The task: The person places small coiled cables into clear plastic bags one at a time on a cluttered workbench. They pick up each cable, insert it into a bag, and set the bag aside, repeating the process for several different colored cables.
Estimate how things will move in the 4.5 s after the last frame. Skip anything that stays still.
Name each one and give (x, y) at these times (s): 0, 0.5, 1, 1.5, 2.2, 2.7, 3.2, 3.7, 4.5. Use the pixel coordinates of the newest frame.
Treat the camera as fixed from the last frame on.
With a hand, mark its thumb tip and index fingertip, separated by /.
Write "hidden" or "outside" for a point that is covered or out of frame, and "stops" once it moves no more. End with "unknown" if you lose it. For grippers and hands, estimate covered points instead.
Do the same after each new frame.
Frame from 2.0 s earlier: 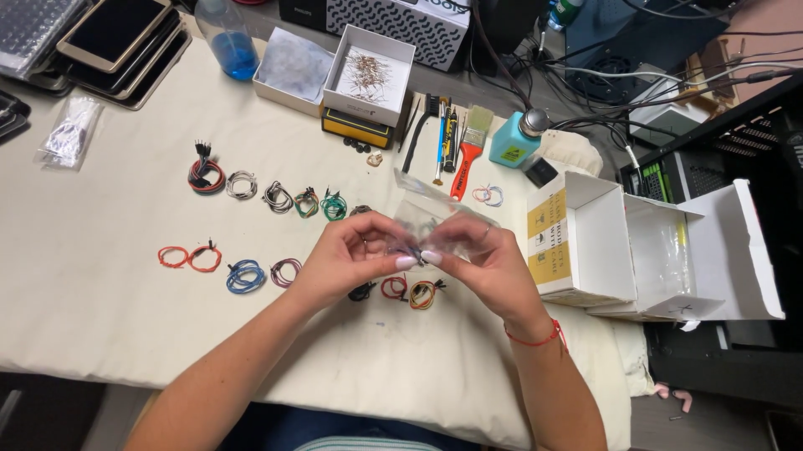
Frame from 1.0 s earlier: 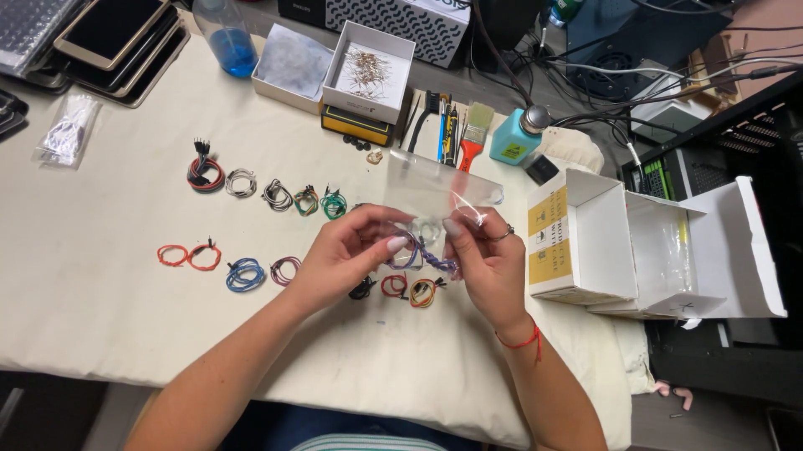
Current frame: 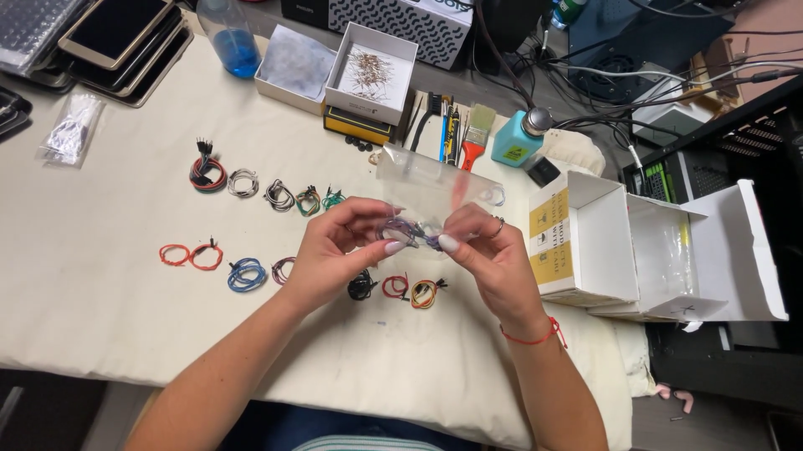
clear plastic bag with purple cables: (432, 205) (430, 209) (414, 212) (416, 207) (414, 221) (420, 239) (417, 272) (411, 267) (415, 282)
left hand: (400, 249)/(395, 211) (400, 255)/(407, 221) (400, 243)/(402, 222) (377, 219)/(354, 207) (395, 241)/(382, 192) (394, 246)/(391, 229) (389, 269)/(387, 257) (407, 263)/(401, 211) (410, 261)/(418, 244)
right hand: (441, 240)/(440, 238) (436, 246)/(437, 242) (439, 236)/(438, 230) (457, 225)/(481, 201) (436, 251)/(445, 205) (454, 251)/(452, 239) (456, 277)/(460, 269) (449, 252)/(453, 233) (450, 260)/(449, 247)

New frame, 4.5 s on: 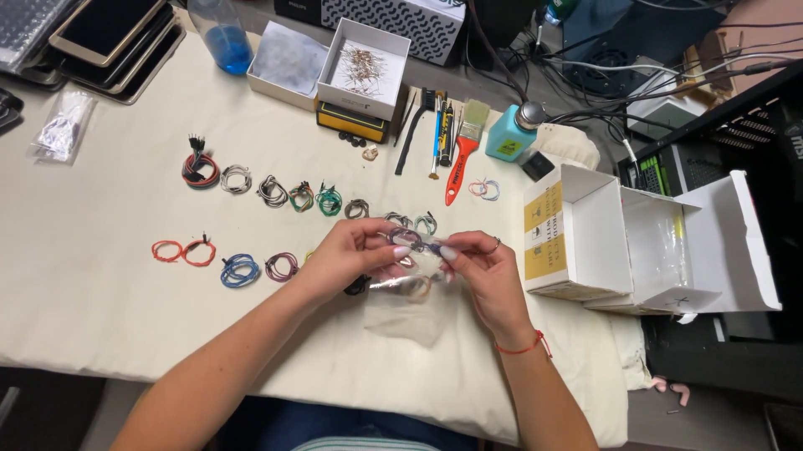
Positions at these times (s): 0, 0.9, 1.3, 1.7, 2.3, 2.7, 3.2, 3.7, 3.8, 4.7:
clear plastic bag with purple cables: (410, 276) (407, 262) (406, 268) (410, 268) (409, 268) (406, 271) (417, 263) stops
left hand: (405, 254)/(413, 238) (400, 254)/(405, 222) (403, 260)/(407, 238) (406, 263)/(407, 251) (393, 249)/(408, 235) (401, 259)/(407, 237) (403, 263)/(404, 228) (401, 258)/(401, 220) (401, 258)/(401, 220) (397, 250)/(410, 237)
right hand: (445, 253)/(444, 240) (449, 258)/(436, 246) (448, 248)/(430, 243) (438, 258)/(438, 239) (445, 260)/(436, 243) (446, 259)/(430, 249) (455, 255)/(457, 247) (467, 235)/(451, 222) (437, 256)/(430, 243) (463, 257)/(457, 243)

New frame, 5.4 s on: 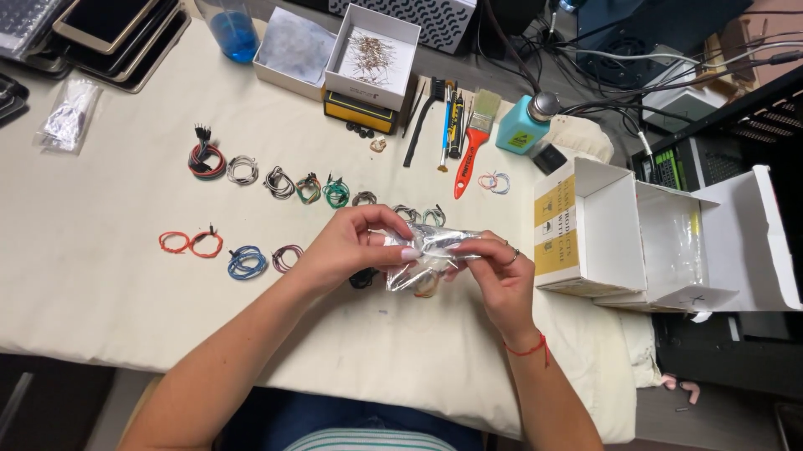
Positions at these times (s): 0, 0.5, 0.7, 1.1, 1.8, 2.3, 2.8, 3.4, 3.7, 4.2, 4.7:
clear plastic bag with purple cables: (428, 252) (427, 243) (426, 240) (428, 252) (435, 252) (430, 241) (425, 242) (421, 244) (393, 226) (96, 97) (91, 121)
left hand: (409, 259)/(409, 238) (407, 255)/(410, 227) (408, 253)/(412, 230) (408, 252)/(417, 235) (406, 268)/(424, 239) (409, 250)/(416, 205) (407, 243)/(408, 222) (389, 243)/(389, 230) (352, 230)/(353, 217) (95, 128)/(86, 133) (87, 143)/(54, 150)
right hand: (466, 252)/(456, 252) (454, 251)/(480, 225) (456, 250)/(476, 216) (461, 259)/(454, 239) (493, 250)/(465, 244) (451, 249)/(472, 216) (452, 243)/(460, 236) (456, 242)/(461, 236) (453, 243)/(457, 235) (460, 231)/(463, 224) (453, 230)/(460, 222)

